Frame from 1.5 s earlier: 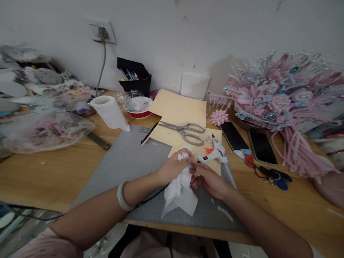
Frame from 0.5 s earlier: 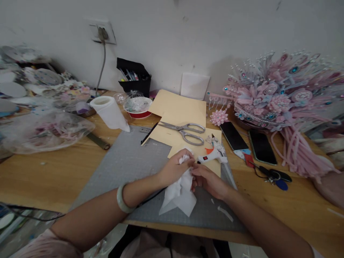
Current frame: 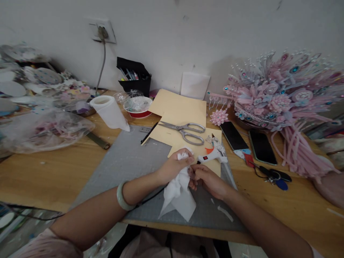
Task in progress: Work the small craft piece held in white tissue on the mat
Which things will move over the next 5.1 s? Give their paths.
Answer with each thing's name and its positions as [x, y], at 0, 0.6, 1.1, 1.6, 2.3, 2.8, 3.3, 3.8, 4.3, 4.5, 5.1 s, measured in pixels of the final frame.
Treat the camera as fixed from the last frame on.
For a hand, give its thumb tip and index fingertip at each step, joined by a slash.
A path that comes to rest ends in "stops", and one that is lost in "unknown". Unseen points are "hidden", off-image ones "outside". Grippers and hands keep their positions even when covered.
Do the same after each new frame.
left hand: [196, 159]/[192, 159] [196, 162]/[195, 163] [196, 157]/[191, 159] [192, 159]/[192, 161] [198, 163]/[194, 163] [198, 164]/[195, 164] [200, 166]/[196, 166] [199, 166]/[195, 166] [195, 162]/[194, 164] [195, 161]/[194, 163] [200, 165]/[196, 166]
right hand: [195, 180]/[193, 179] [192, 175]/[190, 173] [195, 176]/[194, 176] [191, 171]/[190, 173] [194, 176]/[195, 179] [193, 172]/[193, 177] [196, 174]/[200, 180] [199, 178]/[204, 179] [193, 170]/[191, 175] [191, 170]/[191, 175] [195, 179]/[198, 184]

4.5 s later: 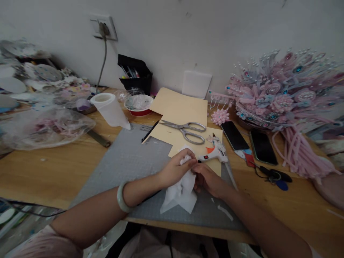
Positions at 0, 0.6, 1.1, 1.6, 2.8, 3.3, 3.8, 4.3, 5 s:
right hand: [192, 169]/[191, 174] [196, 178]/[198, 183] [195, 163]/[196, 169] [192, 166]/[194, 174] [203, 168]/[208, 174] [200, 159]/[202, 168] [192, 167]/[193, 176] [195, 173]/[200, 178] [197, 161]/[198, 167]

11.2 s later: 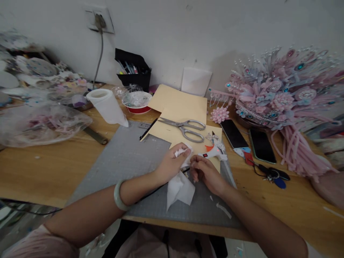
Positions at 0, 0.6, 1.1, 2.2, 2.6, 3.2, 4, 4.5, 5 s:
left hand: [191, 150]/[189, 156] [194, 155]/[192, 162] [192, 155]/[192, 161] [194, 157]/[195, 162] [192, 155]/[192, 161] [191, 151]/[190, 157] [195, 153]/[193, 159] [191, 150]/[190, 156] unknown

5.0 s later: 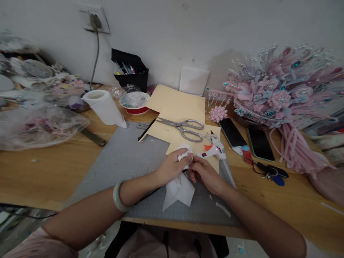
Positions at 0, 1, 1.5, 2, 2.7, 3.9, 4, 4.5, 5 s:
crumpled white tissue: [177, 181] [173, 172] [148, 163] [146, 148] stops
right hand: [190, 166]/[188, 167] [192, 167]/[193, 167] [189, 163]/[190, 165] [190, 160]/[191, 162] [194, 161]/[191, 159] [192, 159]/[190, 161] [194, 156]/[191, 160] [196, 154]/[195, 160] [195, 154]/[192, 162]

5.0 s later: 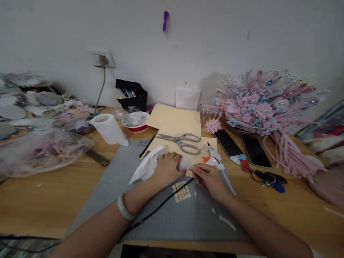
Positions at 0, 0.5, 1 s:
left hand: [185, 170]/[182, 160] [188, 171]/[188, 165] [191, 175]/[190, 165]
right hand: [193, 166]/[192, 174] [197, 164]/[198, 167] [194, 171]/[189, 171]

